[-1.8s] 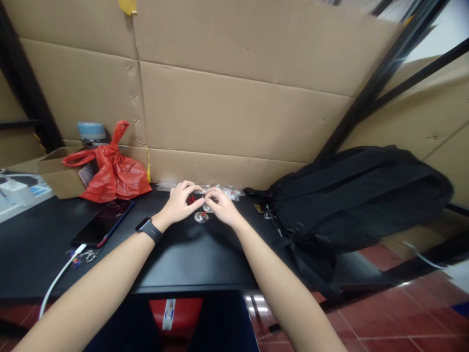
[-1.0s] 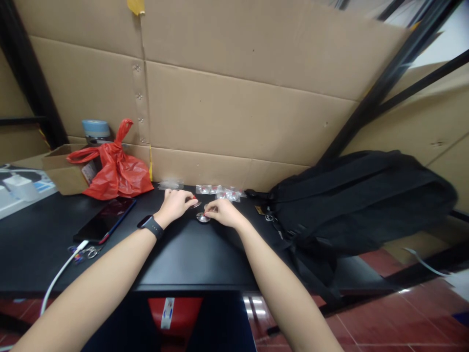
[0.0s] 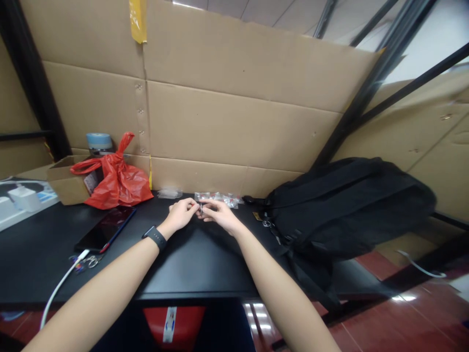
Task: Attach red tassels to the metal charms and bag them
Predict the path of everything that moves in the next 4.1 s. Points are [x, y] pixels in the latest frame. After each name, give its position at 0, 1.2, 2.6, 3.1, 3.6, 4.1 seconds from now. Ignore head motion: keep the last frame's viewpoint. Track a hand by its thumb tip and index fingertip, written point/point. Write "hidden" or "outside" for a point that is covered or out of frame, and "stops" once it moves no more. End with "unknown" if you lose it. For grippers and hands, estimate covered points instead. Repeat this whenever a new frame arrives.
round silver metal charm: [202, 209] [204, 212] [196, 233] [193, 227] [190, 218] [181, 222]
left hand: [199, 206]/[199, 210] [186, 237]/[189, 222] [183, 243]/[192, 220] [184, 243]/[191, 221] [181, 243]/[192, 206] [166, 217]/[176, 218]
right hand: [201, 210]/[200, 202] [203, 220]/[200, 207] [193, 246]/[193, 239] [191, 237]/[188, 230] [187, 224]/[188, 218] [192, 227]/[187, 224]

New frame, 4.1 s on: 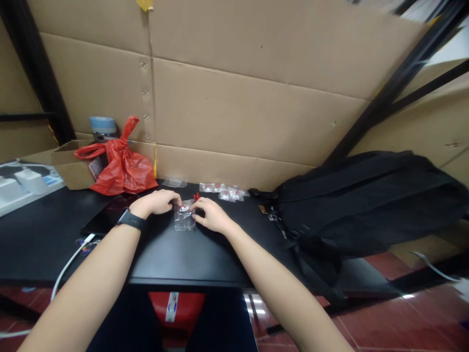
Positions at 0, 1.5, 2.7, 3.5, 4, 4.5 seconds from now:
round silver metal charm: [185, 210] hidden [203, 195] hidden hidden hidden
small clear plastic bag: [184, 216] [191, 207] [203, 195] [222, 190] hidden hidden
small red tassel: hidden hidden hidden hidden [197, 196] [196, 209]
left hand: [170, 205]/[180, 207] [187, 214]/[192, 204] [195, 196]/[195, 184] [188, 204]/[200, 201] [194, 210]/[193, 212] [193, 209]/[198, 209]
right hand: [196, 216]/[190, 213] [198, 212]/[194, 205] [207, 200]/[210, 187] [223, 193]/[226, 189] [210, 211]/[211, 202] [210, 207]/[209, 190]

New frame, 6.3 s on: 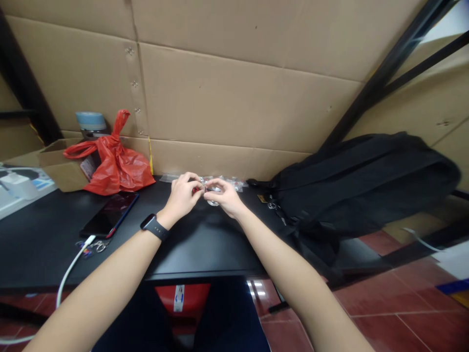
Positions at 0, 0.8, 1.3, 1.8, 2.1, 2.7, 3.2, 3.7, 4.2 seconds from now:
round silver metal charm: [204, 188] [206, 195] [201, 211] stops
round silver metal charm: hidden hidden hidden [211, 201] [212, 200] [210, 195] [205, 188] [205, 188] [202, 197]
small red tassel: [201, 188] [204, 195] [204, 208] stops
small red tassel: hidden hidden hidden hidden [193, 191] [191, 192] [199, 187] [202, 187] [205, 190]
left hand: [202, 190]/[204, 192] [208, 197]/[205, 193] [186, 195]/[195, 189] [187, 195]/[197, 191] [186, 194]/[191, 195] [188, 190]/[187, 192] [202, 187]/[202, 189] [202, 187]/[202, 188] [204, 186]/[204, 184]
right hand: [205, 196]/[207, 186] [205, 190]/[207, 194] [207, 201]/[206, 198] [211, 206]/[209, 200] [211, 205]/[210, 200] [210, 200]/[210, 192] [204, 195]/[207, 185] [205, 190]/[207, 189] [205, 190]/[206, 195]

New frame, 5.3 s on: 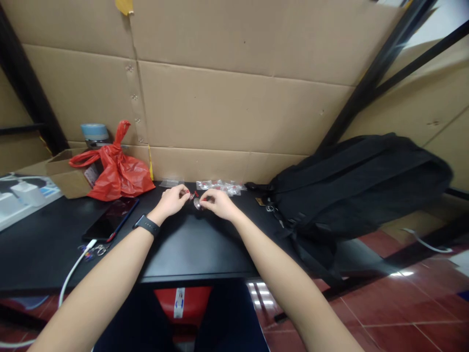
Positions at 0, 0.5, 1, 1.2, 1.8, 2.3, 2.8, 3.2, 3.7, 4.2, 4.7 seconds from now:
round silver metal charm: [198, 203] [201, 199] [201, 201] [205, 200] [204, 198] [207, 198] [206, 204] [209, 213] [200, 210] [192, 203] [190, 201]
small clear plastic bag: hidden hidden [172, 183] [172, 183] [172, 183] [190, 183] [193, 204] [192, 205] stops
left hand: [189, 195]/[189, 197] [200, 199]/[199, 201] [194, 197]/[193, 199] [178, 196]/[176, 194] [176, 194]/[175, 188] [182, 190]/[186, 179] [195, 223]/[200, 220] [193, 232]/[202, 221] [193, 234]/[202, 221] [189, 229]/[196, 223] [179, 217]/[185, 208]
right hand: [200, 204]/[201, 206] [200, 195]/[202, 195] [196, 203]/[197, 194] [198, 201]/[199, 193] [198, 201]/[199, 194] [201, 199]/[201, 191] [202, 210]/[206, 203] [206, 223]/[206, 216] [204, 216]/[200, 211] [196, 209]/[196, 207] [199, 208]/[197, 207]

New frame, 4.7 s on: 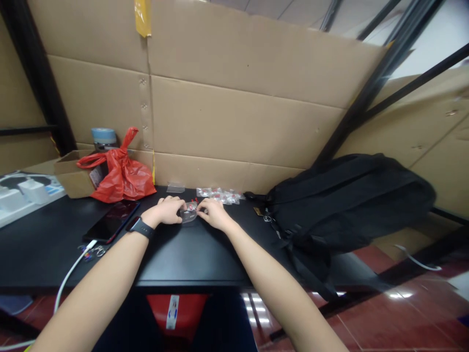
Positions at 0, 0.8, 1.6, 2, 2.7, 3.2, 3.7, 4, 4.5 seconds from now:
round silver metal charm: [191, 207] hidden [196, 204] [215, 194] hidden hidden hidden hidden hidden
round silver metal charm: hidden hidden hidden [210, 211] [211, 209] [211, 209] [200, 201] [201, 199] [202, 197]
small clear plastic bag: [189, 212] [190, 212] [195, 204] [214, 194] hidden hidden hidden hidden hidden
left hand: [179, 222]/[185, 213] [186, 214]/[186, 213] [189, 207]/[191, 198] [185, 207]/[192, 200] [186, 204]/[187, 206] [189, 206]/[189, 208] [198, 203]/[200, 202] [200, 200]/[200, 201] [200, 199]/[201, 200]
right hand: [198, 214]/[197, 213] [196, 215]/[194, 212] [201, 209]/[201, 199] [217, 198]/[219, 189] [209, 216]/[208, 210] [210, 217]/[207, 200] [201, 208]/[202, 194] stops

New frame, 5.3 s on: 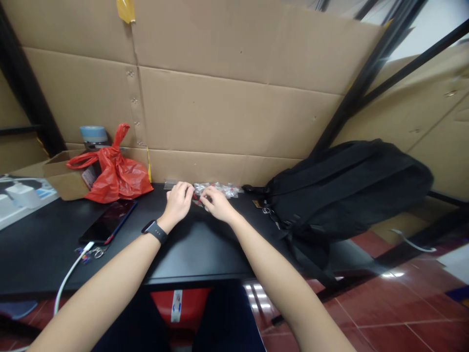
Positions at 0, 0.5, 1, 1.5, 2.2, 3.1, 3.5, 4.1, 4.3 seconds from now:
round silver metal charm: [197, 198] [195, 216] stops
round silver metal charm: hidden hidden [209, 209] [210, 209] [209, 214] [209, 218] [210, 219] [205, 207] [201, 199]
small red tassel: [195, 199] [195, 213] stops
small red tassel: hidden hidden hidden hidden [185, 203] [185, 200] [185, 200] [189, 199] [196, 198]
left hand: [194, 190]/[196, 192] [191, 203]/[198, 198] [194, 202]/[199, 196] [182, 201]/[185, 206] [185, 202]/[183, 204] [185, 201]/[186, 201] [184, 200]/[184, 202] [189, 199]/[189, 200] [197, 198]/[196, 198]
right hand: [200, 196]/[202, 201] [204, 208]/[204, 207] [207, 213]/[206, 203] [209, 215]/[206, 204] [215, 220]/[204, 211] [215, 228]/[201, 218] [214, 227]/[203, 218] [211, 217]/[201, 204] [204, 208]/[199, 193]

